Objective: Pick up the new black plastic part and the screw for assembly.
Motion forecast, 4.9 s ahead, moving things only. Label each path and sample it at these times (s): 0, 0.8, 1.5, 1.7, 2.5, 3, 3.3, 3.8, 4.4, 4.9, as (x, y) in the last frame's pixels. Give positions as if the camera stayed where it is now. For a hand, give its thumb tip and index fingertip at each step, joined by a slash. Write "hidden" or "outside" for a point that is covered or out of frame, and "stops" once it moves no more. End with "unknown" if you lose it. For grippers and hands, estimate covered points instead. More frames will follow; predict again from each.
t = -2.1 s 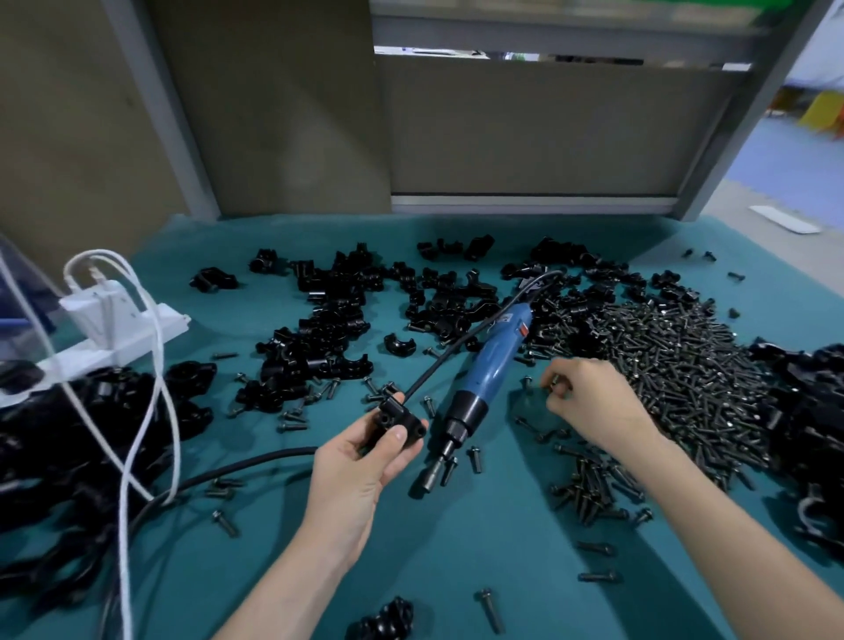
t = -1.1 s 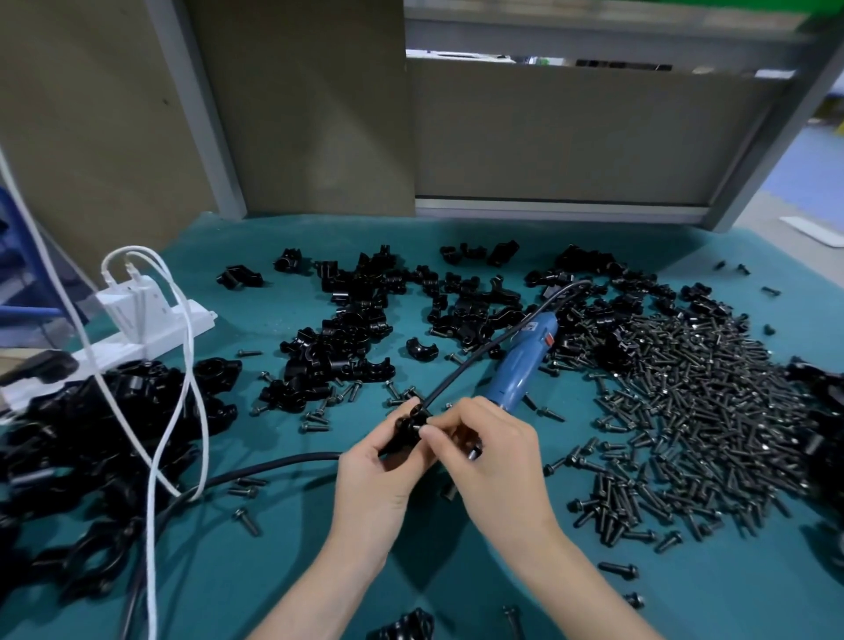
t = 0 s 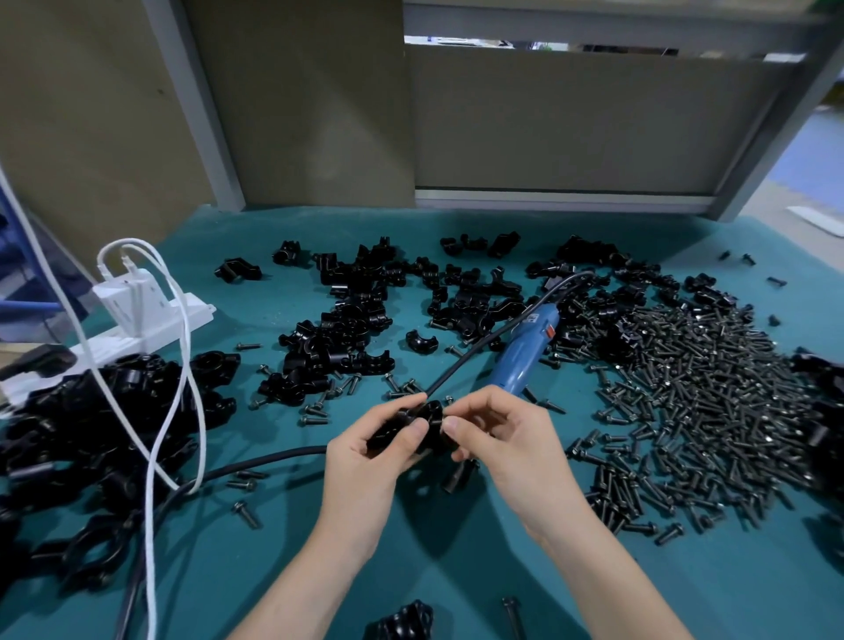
black plastic clamp: (409, 428) (408, 429) (443, 440) (442, 439) (438, 432) (435, 437) (443, 437) (443, 434) (438, 437) (433, 442)
dark metal screw: hidden hidden hidden hidden hidden hidden hidden hidden (562, 463) (485, 413)
left hand: (435, 422)/(425, 397) (424, 424)/(424, 398) (435, 436)/(458, 412) (433, 431)/(462, 407) (443, 441)/(445, 403) (441, 441)/(431, 425) (453, 433)/(430, 451) (439, 434)/(449, 398) (427, 430)/(452, 410) (429, 424)/(460, 416)
right hand: (443, 423)/(444, 420) (451, 437)/(452, 410) (455, 443)/(451, 419) (450, 441)/(448, 418) (462, 424)/(457, 392) (454, 429)/(449, 398) (446, 430)/(454, 412) (456, 420)/(442, 407) (565, 452)/(538, 444) (485, 415)/(487, 399)

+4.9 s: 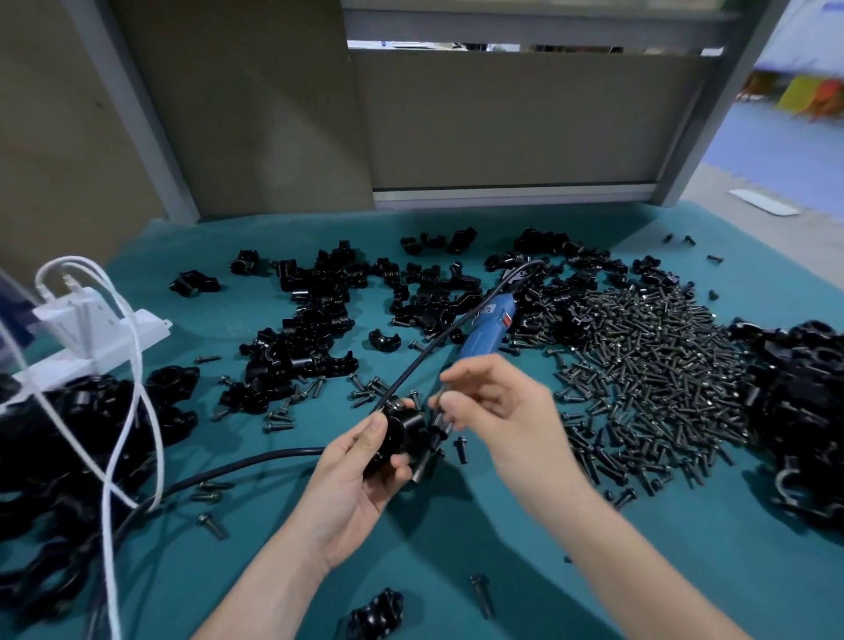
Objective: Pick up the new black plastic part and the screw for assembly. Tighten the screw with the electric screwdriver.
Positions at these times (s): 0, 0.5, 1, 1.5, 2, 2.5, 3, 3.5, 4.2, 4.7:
blue electric screwdriver: (473, 352) (473, 352) (473, 352) (473, 352) (469, 357) (519, 310) (587, 254) (510, 260) (508, 263) (504, 270)
black plastic clamp: (394, 434) (398, 436) (398, 435) (397, 434) (381, 423) (374, 419) (347, 410) (352, 411) (358, 416) (356, 417)
dark metal screw: (439, 400) (432, 418) (427, 423) (421, 433) hidden hidden hidden hidden hidden hidden
left hand: (388, 416)/(420, 407) (388, 415)/(422, 410) (390, 417)/(422, 415) (404, 425)/(419, 411) (388, 419)/(395, 389) (380, 420)/(395, 400) (376, 409)/(370, 396) (375, 415)/(373, 398) (387, 421)/(384, 405) (382, 420)/(379, 403)
right hand: (440, 403)/(440, 387) (430, 422)/(437, 417) (429, 428)/(429, 428) (420, 436)/(433, 438) (453, 342)/(483, 346) (507, 287)/(502, 281) (594, 199)/(608, 205) (558, 215)/(523, 219) (541, 226)/(515, 226) (533, 233)/(511, 235)

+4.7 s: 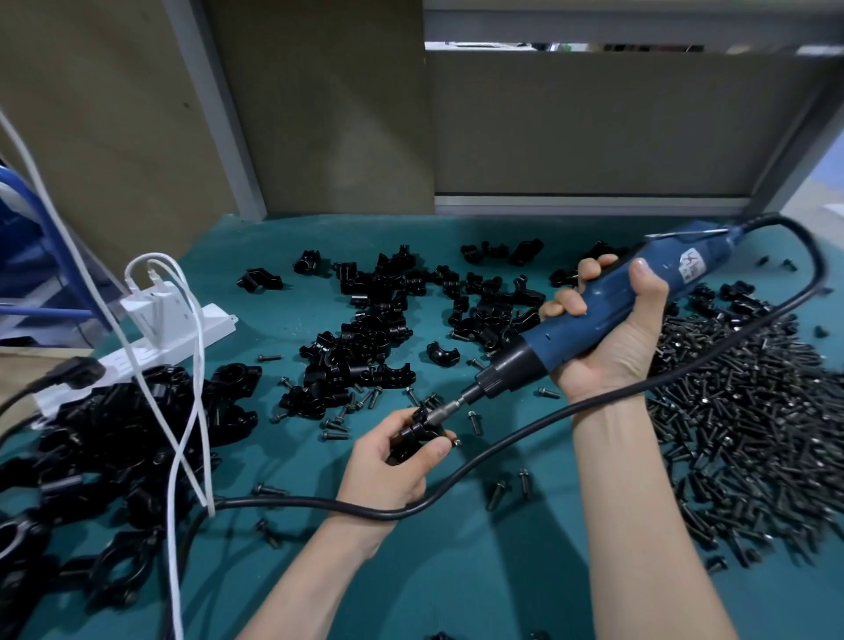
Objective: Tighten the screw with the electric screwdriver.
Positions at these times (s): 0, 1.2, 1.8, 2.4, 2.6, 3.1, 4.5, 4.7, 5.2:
blue electric screwdriver: (607, 306) (608, 304) (620, 311) (649, 288) (633, 283) (615, 285) (586, 292) stops
black plastic clamp: (414, 437) (429, 479) (428, 499) (410, 428) (411, 428) (407, 431) (402, 432) (403, 433) (408, 439)
left hand: (441, 443)/(440, 425) (455, 453)/(474, 452) (445, 472)/(479, 478) (425, 428)/(431, 417) (418, 423)/(426, 416) (434, 425)/(420, 409) (406, 409)/(413, 409) (407, 408)/(414, 409) (415, 417)/(423, 413)
right hand: (642, 265)/(606, 261) (645, 263)/(598, 256) (662, 258)/(609, 249) (710, 240)/(638, 235) (679, 239)/(617, 241) (649, 245)/(596, 244) (591, 251)/(571, 254) (590, 254)/(568, 255) (616, 253)/(573, 253)

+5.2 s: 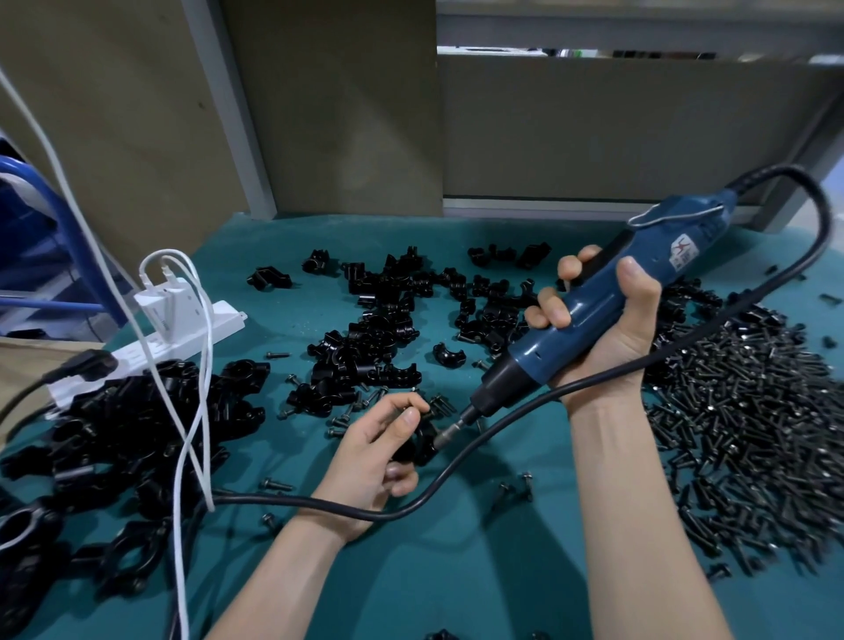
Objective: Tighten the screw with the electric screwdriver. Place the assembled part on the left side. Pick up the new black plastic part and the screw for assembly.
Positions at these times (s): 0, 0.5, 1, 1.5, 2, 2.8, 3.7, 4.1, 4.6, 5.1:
blue electric screwdriver: (596, 301) (635, 310) (570, 365) (534, 411) (530, 412) stops
black plastic clamp: (414, 438) (415, 438) (393, 442) outside (96, 472) hidden hidden hidden hidden hidden
black plastic clamp body: hidden hidden hidden hidden hidden hidden hidden (567, 300) (515, 335) (558, 336)
black plastic clamp half: hidden hidden hidden hidden hidden hidden hidden (619, 304) (617, 313) (609, 329)
left hand: (421, 416)/(429, 413) (415, 413)/(440, 399) (397, 432)/(410, 428) outside/(4, 480) (135, 462)/(128, 440) (362, 288)/(364, 277) (547, 292)/(520, 283) (605, 286)/(602, 295) (532, 348)/(546, 312) (568, 344)/(573, 316)
right hand: (625, 258)/(581, 257) (690, 268)/(635, 256) (602, 298)/(566, 325) (537, 322)/(528, 345) (532, 330)/(529, 346) (521, 363)/(556, 337) (542, 366)/(553, 339) (651, 269)/(633, 272) (619, 305)/(617, 299) (636, 307)/(602, 301)

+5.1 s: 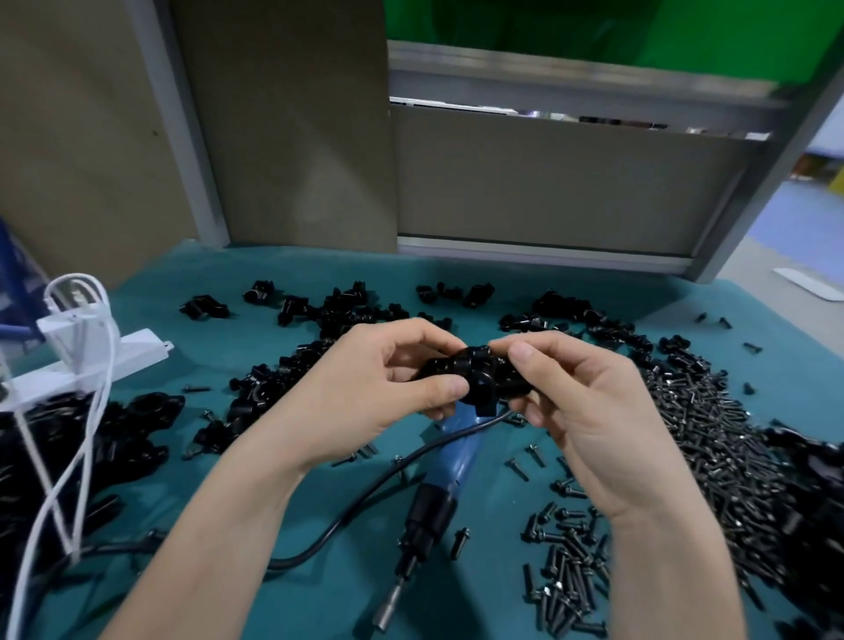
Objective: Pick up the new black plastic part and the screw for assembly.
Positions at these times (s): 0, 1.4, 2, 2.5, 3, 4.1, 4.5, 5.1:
black plastic clamp body: (455, 379) (346, 373) (353, 372) (411, 377) (523, 560) (534, 627) (532, 620) (520, 610)
small black plastic piece: hidden hidden (384, 306) (431, 369) (551, 563) hidden hidden hidden
dark metal screw: hidden hidden hidden hidden hidden hidden (677, 501) (529, 605)
left hand: (463, 388)/(470, 358) (341, 358)/(372, 347) (346, 359)/(370, 349) (411, 371)/(430, 351) (543, 575)/(546, 538) outside/(550, 620) outside/(550, 613) outside/(547, 621)
right hand: (516, 353)/(489, 345) (422, 324)/(441, 325) (385, 318)/(385, 294) (428, 390)/(419, 346) (548, 594)/(546, 538) (734, 500)/(702, 486) (699, 508)/(668, 492) (530, 608)/(526, 588)

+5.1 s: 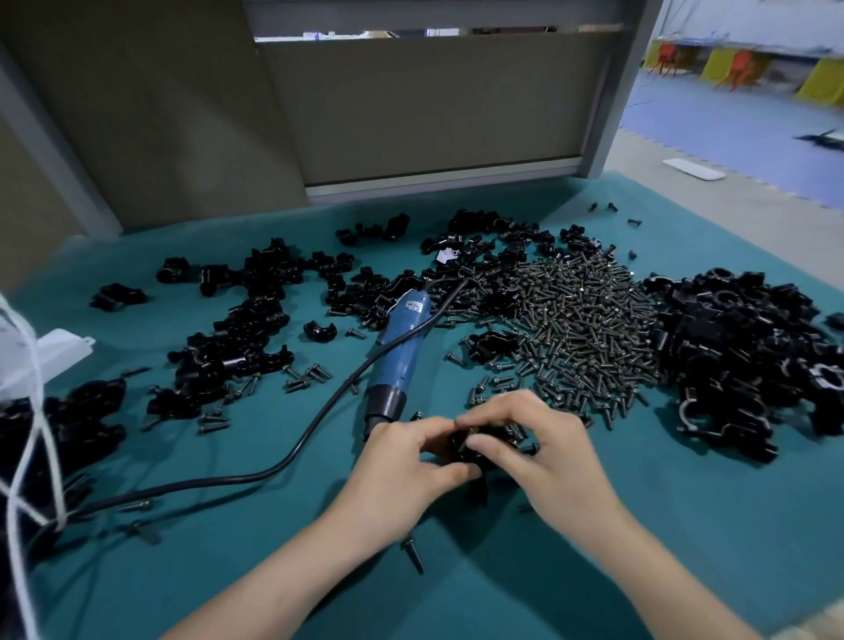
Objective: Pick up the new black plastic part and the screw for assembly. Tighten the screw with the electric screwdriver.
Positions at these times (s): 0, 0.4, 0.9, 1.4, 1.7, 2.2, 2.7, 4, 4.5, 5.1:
blue electric screwdriver: (397, 359) (397, 359) (397, 359) (397, 359) (397, 359) (397, 359) (397, 359) (397, 359) (389, 365) (464, 198)
black plastic clamp body: (464, 446) (460, 447) (451, 445) (492, 448) (500, 439) (489, 441) (496, 450) (355, 385) (263, 391) (292, 387)
left hand: (477, 470)/(484, 446) (481, 469)/(487, 444) (483, 460)/(487, 440) (489, 466)/(485, 430) (489, 438)/(499, 408) (488, 447)/(499, 413) (505, 459)/(511, 412) (373, 407)/(359, 367) (279, 380)/(264, 366) (309, 396)/(294, 372)
right hand: (470, 440)/(462, 425) (478, 438)/(474, 434) (470, 448)/(459, 434) (506, 435)/(495, 432) (528, 434)/(514, 426) (521, 434)/(510, 422) (511, 439)/(507, 435) (477, 369)/(465, 356) (371, 343)/(399, 344) (435, 170)/(449, 162)

